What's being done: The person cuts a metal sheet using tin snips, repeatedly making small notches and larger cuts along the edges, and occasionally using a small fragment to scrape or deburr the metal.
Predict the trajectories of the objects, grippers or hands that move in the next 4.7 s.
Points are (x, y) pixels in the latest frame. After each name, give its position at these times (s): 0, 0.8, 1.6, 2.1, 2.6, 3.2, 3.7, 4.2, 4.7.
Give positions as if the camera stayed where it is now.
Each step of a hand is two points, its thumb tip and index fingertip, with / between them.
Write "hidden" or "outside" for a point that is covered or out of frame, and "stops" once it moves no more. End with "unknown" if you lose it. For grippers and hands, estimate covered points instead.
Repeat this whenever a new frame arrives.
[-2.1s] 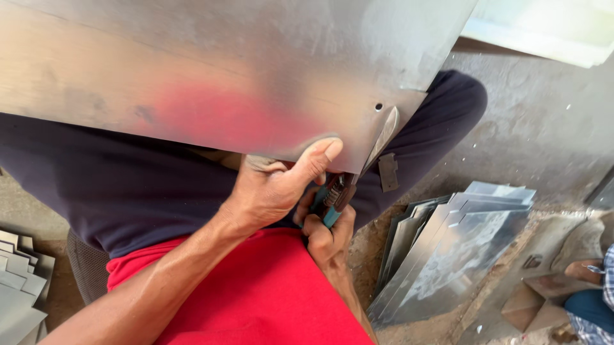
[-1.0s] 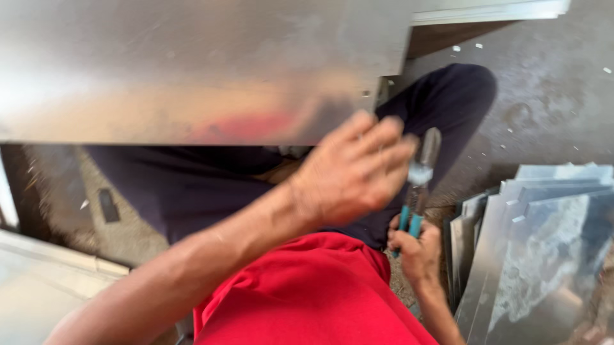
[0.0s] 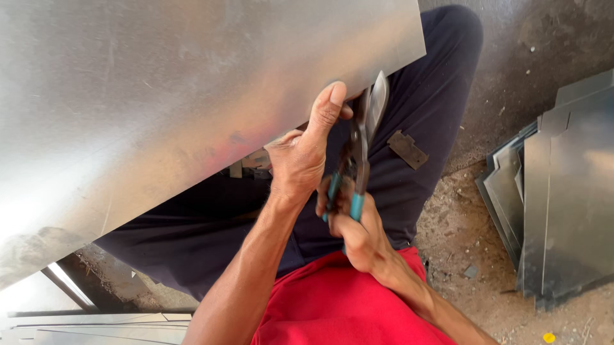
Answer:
large metal sheet: (182, 96) (181, 119) (172, 184) (182, 182) (191, 160) (178, 132) (185, 133) (170, 143) (171, 142)
teal-handled tin snips: (359, 149) (362, 173) (318, 171) (304, 183) (385, 169) (358, 159) (351, 159) (388, 165) (366, 150)
short thin metal offcut: hidden hidden hidden hidden (242, 205) (313, 136) (317, 134) hidden hidden
left hand: (338, 98)/(339, 90) (315, 111)/(319, 112) (220, 230)/(203, 206) (233, 231)/(225, 210) (245, 218)/(247, 199) (296, 129)/(298, 119) (300, 127)/(300, 113) (275, 143)/(280, 130) (271, 141)/(279, 132)
right hand: (339, 220)/(321, 197) (359, 242)/(343, 230) (358, 202)/(338, 181) (334, 201)/(331, 192) (416, 210)/(409, 211) (351, 224)/(336, 207) (350, 215)/(344, 211) (405, 228)/(389, 202) (391, 205)/(380, 190)

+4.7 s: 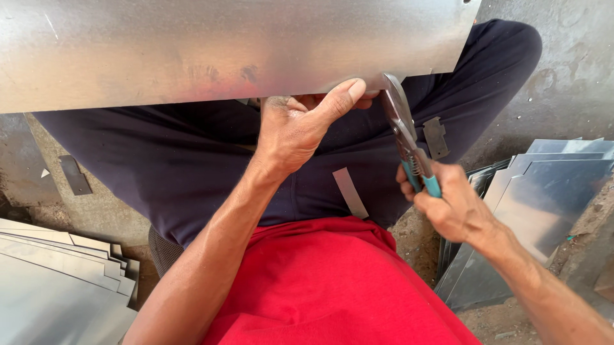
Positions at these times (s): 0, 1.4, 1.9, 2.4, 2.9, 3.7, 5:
large metal sheet: (230, 50) (233, 48) (215, 51) (196, 31) (200, 12) (218, 14) outside
teal-handled tin snips: (408, 139) (414, 131) (362, 140) (395, 140) (428, 163) (390, 117) (407, 164)
left hand: (356, 93)/(357, 87) (350, 81)/(357, 73) (356, 81)/(355, 67) (386, 56)/(378, 64) (394, 83)/(383, 73) (390, 67)/(381, 59) (419, 87)/(412, 100)
right hand: (421, 199)/(407, 182) (435, 191)/(419, 177) (332, 217)/(320, 184) (405, 186)/(413, 176) (399, 226)/(385, 204) (355, 188)/(344, 176) (397, 218)/(385, 211)

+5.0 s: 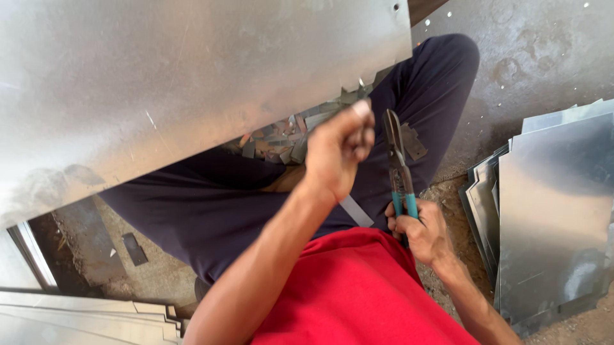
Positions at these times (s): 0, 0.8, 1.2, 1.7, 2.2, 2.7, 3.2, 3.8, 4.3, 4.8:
large metal sheet: (187, 81) (187, 81) (187, 81) (187, 81) (187, 81) (187, 81) (187, 81) (72, 106) (94, 153) (118, 133)
teal-handled tin snips: (398, 171) (403, 167) (401, 168) (402, 195) (401, 149) (405, 154) (399, 153) (381, 168) (330, 156) (335, 144)
left hand: (367, 108)/(368, 119) (370, 108)/(372, 81) (137, 194)/(115, 158) (124, 249)/(120, 224) (153, 205)/(129, 175) (374, 80)/(367, 59) (366, 185)/(368, 171) (99, 183)/(108, 190) (209, 151)/(237, 137) (225, 139)/(238, 129)
right hand: (400, 222)/(389, 218) (405, 217)/(389, 213) (404, 217)/(388, 213) (409, 240)/(393, 239) (403, 202)/(386, 199) (410, 202)/(393, 200) (403, 203)/(386, 201) (381, 214)/(371, 213) (362, 203)/(342, 187) (364, 185)/(354, 178)

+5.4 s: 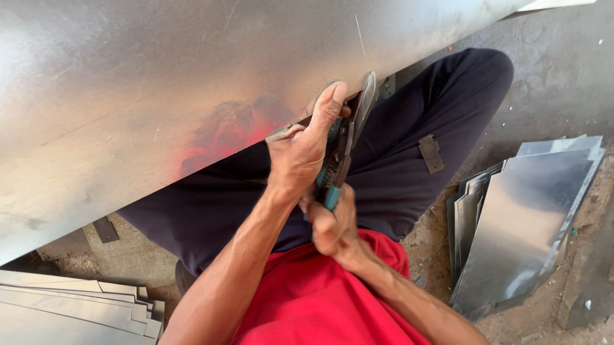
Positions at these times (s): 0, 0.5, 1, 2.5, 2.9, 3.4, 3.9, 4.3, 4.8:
large metal sheet: (192, 86) (182, 79) (169, 105) (162, 138) (177, 136) (142, 121) (124, 123) (84, 135) (69, 104)
teal-handled tin snips: (345, 146) (361, 185) (371, 208) (323, 172) (325, 161) (381, 186) (363, 210) stops
small dark notched metal plate: (431, 153) (431, 153) (431, 153) (431, 153) (431, 153) (431, 153) (431, 153) (345, 110) (336, 105)
left hand: (337, 101)/(337, 92) (339, 104)/(334, 96) outside (280, 135)/(278, 123) (303, 127)/(299, 112) (296, 98)/(290, 95) (297, 119)/(287, 96) (251, 187)/(236, 173) (32, 244)/(43, 242)
right hand: (318, 211)/(311, 206) (365, 243)/(355, 238) (401, 256)/(388, 240) (346, 232)/(328, 214) (319, 216)/(319, 213) (412, 214)/(417, 204) (421, 160)/(444, 141) (324, 129)/(342, 120) (335, 120)/(337, 100)

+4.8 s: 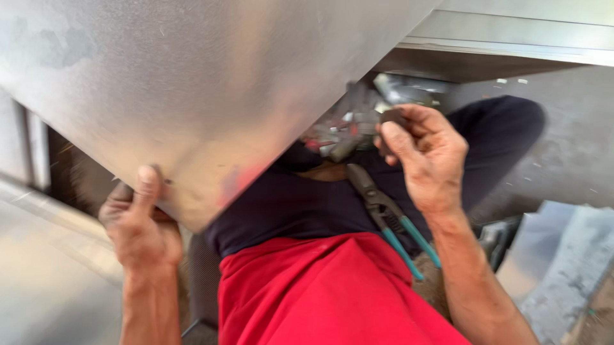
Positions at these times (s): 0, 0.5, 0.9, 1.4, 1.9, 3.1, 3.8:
large metal sheet: (201, 86) (259, 80) (311, 55) (317, 45) (305, 49) (346, 53) (416, 48)
teal-handled tin snips: (384, 213) (384, 213) (384, 213) (384, 213) (384, 213) (407, 222) (518, 258)
small dark notched metal plate: (391, 123) (436, 98) (492, 129) (486, 134) (480, 138) (449, 184) (449, 184)
left hand: (151, 180)/(157, 181) (210, 165)/(205, 183) (361, 138)/(366, 155) (392, 137)/(393, 151) (382, 147)/(386, 160) (325, 102)/(324, 126) (472, 125)/(470, 129)
right hand: (392, 127)/(395, 112) (442, 110)/(450, 94) (488, 130)/(499, 125) (458, 162)/(443, 158) (496, 146)/(485, 136) (419, 270)/(444, 249) (471, 270)/(469, 250)

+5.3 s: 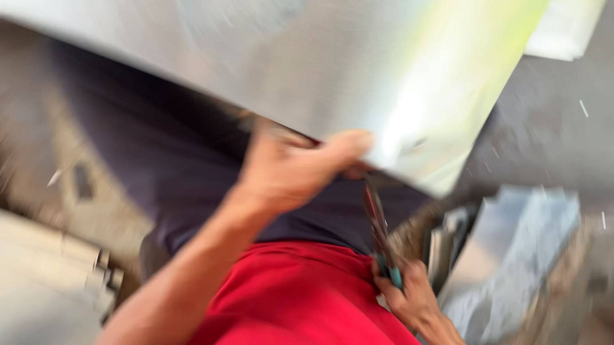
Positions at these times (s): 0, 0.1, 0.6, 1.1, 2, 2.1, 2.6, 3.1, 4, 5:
large metal sheet: (326, 72) (304, 78) (231, 83) (204, 84) (186, 76) (192, 72) (192, 72) (179, 80) (222, 69) (391, 61)
teal-handled tin snips: (381, 235) (385, 244) (299, 191) (296, 185) (258, 168) (263, 167) (384, 204) (338, 180) (329, 133) (423, 193)
wide metal offcut strip: hidden hidden hidden (204, 167) (203, 168) (183, 168) (199, 148) hidden hidden hidden
left hand: (358, 137)/(349, 126) (249, 117)/(245, 117) (219, 171)/(225, 169) (205, 174)/(211, 176) (203, 187)/(206, 188) (184, 184)/(187, 180) (185, 148)/(180, 142) (185, 162)/(204, 160) (176, 128)/(195, 143) (447, 143)/(447, 135)
right hand: (382, 279)/(376, 274) (389, 280)/(381, 273) (336, 245)/(310, 214) (324, 224)/(312, 219) (288, 207)/(288, 203) (295, 209)/(295, 206) (388, 248)/(379, 247) (378, 223)/(348, 202) (375, 156)/(372, 150) (395, 238)/(387, 215)

